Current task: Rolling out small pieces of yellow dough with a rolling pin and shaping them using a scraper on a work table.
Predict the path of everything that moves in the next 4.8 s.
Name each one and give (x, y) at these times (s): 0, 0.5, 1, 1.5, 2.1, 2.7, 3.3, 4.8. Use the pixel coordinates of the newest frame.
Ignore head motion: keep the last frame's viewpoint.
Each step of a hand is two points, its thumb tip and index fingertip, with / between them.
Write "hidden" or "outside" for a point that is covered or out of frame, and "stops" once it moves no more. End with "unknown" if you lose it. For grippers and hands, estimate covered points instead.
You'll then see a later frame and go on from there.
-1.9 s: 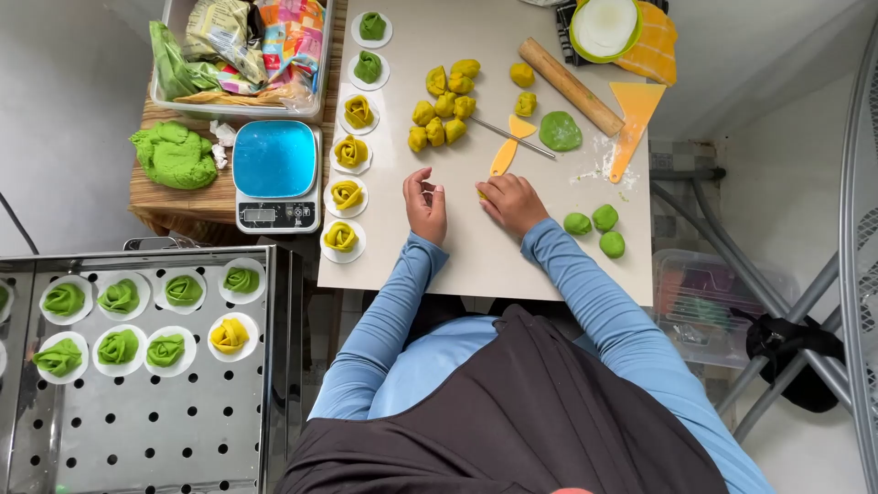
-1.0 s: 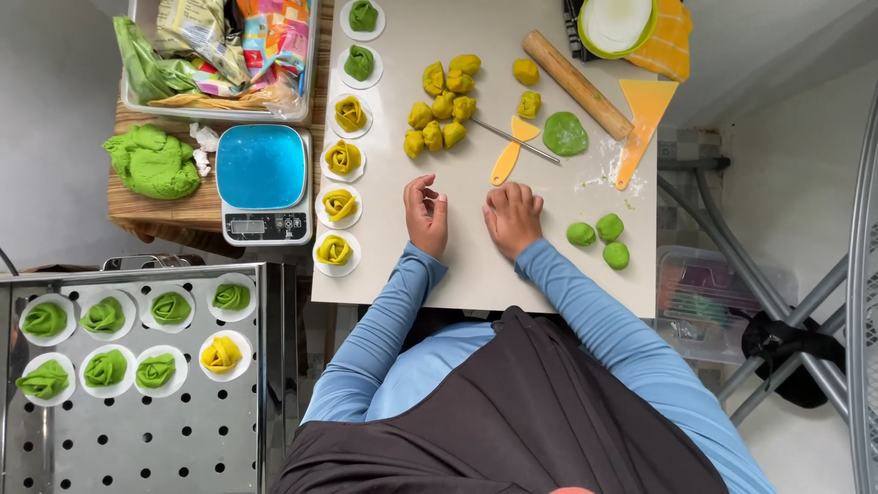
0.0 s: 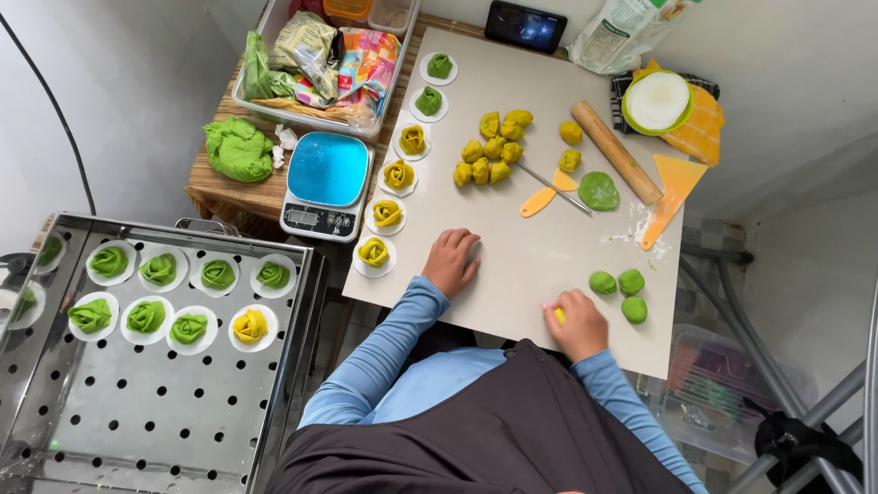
small piece of yellow dough: (560, 316) (539, 276) (520, 238) hidden hidden hidden hidden (523, 261)
right hand: (546, 310)/(557, 310) (505, 224)/(516, 224) (505, 236)/(518, 234) (520, 303)/(537, 314) (492, 208)/(515, 180) (503, 287)/(504, 269) (490, 214)/(510, 184) (753, 425)/(648, 402)

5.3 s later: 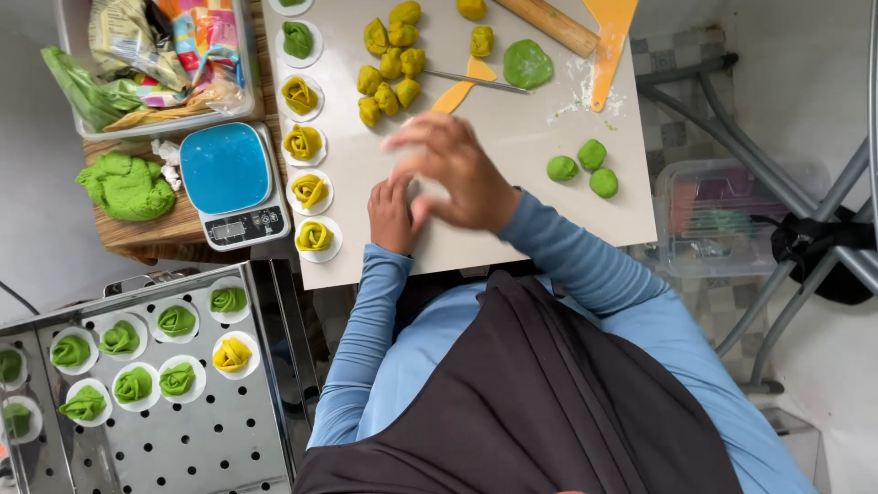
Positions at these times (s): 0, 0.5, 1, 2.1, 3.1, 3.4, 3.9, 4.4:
right hand: (417, 226)/(391, 178) (400, 153)/(409, 107) (439, 171)/(443, 161) (423, 155)/(445, 152) (418, 185)/(439, 174) (392, 138)/(411, 114) (424, 185)/(426, 158) (455, 208)/(445, 181)

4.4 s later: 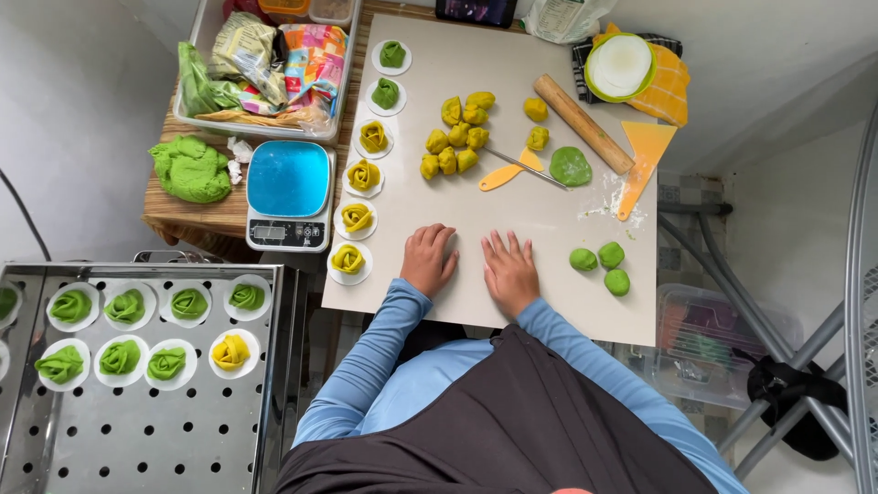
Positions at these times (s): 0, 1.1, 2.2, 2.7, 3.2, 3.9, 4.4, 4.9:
small piece of yellow dough: hidden hidden hidden hidden hidden (502, 271) (512, 277) (522, 282)
right hand: (485, 266)/(482, 240) (481, 272)/(485, 249) (475, 252)/(473, 228) (459, 249)/(468, 213) (452, 202)/(466, 162) (497, 261)/(502, 228) (455, 227)/(474, 188) (477, 260)/(483, 233)

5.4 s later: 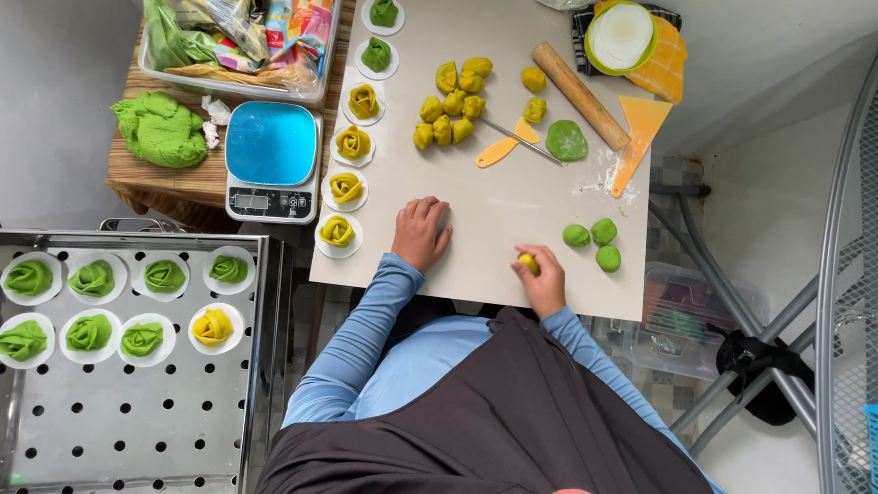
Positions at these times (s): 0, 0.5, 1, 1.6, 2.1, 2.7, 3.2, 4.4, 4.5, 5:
small piece of yellow dough: (528, 262) (474, 208) (486, 202) (479, 207) (475, 207) (484, 212) stops
left hand: (448, 227)/(446, 206) (455, 216)/(451, 195) (477, 204)/(474, 188) (484, 212)/(479, 193) (472, 200)/(479, 197) (474, 215)/(483, 193) (487, 223)/(480, 183) (484, 214)/(488, 192) (481, 212)/(489, 193) (477, 209)/(487, 197)
right hand: (510, 262)/(516, 245) (471, 222)/(482, 189) (497, 207)/(498, 193) (493, 211)/(494, 196) (490, 214)/(490, 199) (477, 218)/(478, 206) (490, 216)/(480, 196) (481, 232)/(483, 201) (480, 231)/(483, 202) (475, 227)/(484, 203)

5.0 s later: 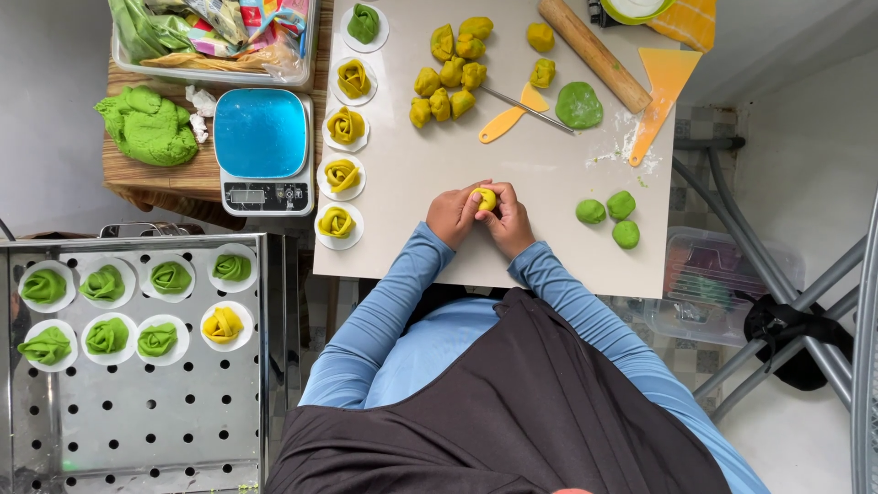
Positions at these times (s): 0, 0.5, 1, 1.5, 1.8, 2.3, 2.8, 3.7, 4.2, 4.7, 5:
small piece of yellow dough: (483, 199) (481, 200) (486, 200) (478, 202) (476, 198) (477, 203) (481, 205) (449, 187) (430, 170) (435, 158) (437, 167)
left hand: (477, 196)/(489, 181) (490, 204)/(495, 180) (481, 196)/(489, 183) (493, 206)/(497, 183) (477, 194)/(487, 183) (477, 192)/(491, 187) (486, 196)/(491, 199) (466, 187)/(463, 158) (439, 166)/(444, 148) (442, 154)/(451, 139) (443, 167)/(449, 147)
right hand: (476, 215)/(486, 187) (480, 216)/(488, 189) (476, 215)/(487, 189) (482, 221)/(494, 195) (479, 215)/(488, 194) (469, 221)/(481, 185) (466, 228)/(480, 185) (449, 195)/(444, 165) outside outside (436, 99)/(437, 82)

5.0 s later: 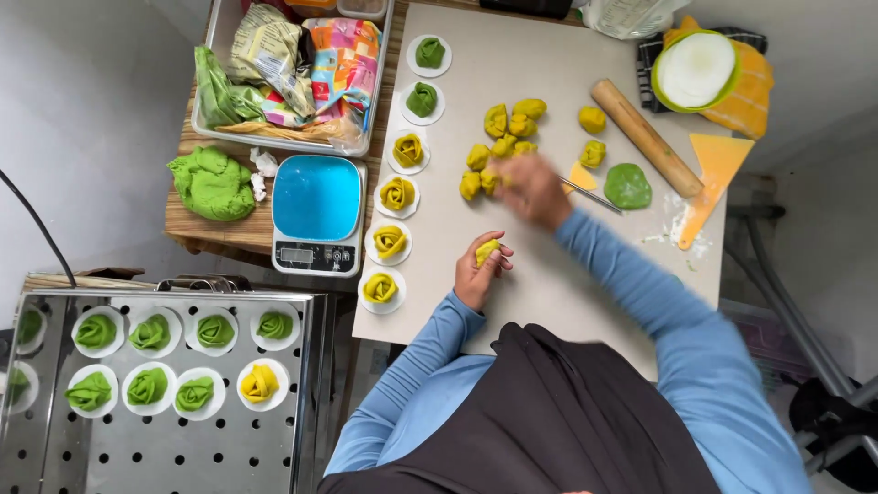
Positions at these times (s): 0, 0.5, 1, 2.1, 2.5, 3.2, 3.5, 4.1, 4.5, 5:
small piece of yellow dough: (487, 251) hidden hidden hidden hidden hidden hidden (525, 267) (522, 267) (524, 277)
left hand: (494, 252)/(500, 232) (460, 280)/(507, 244) (448, 273)/(483, 245) (461, 261)/(487, 244) (462, 261)/(484, 244) (460, 260)/(473, 244) (460, 259)/(472, 242) (529, 279)/(517, 254) (536, 281)/(513, 252) (530, 285)/(523, 265)
right hand: (493, 190)/(496, 174) (557, 261)/(545, 269) (499, 289)/(507, 256) (506, 324)/(506, 292) (487, 261)/(507, 209) (504, 309)/(505, 281) (487, 263)/(506, 219) (561, 227)/(568, 203) (535, 272)/(536, 262) (533, 287)/(537, 271)

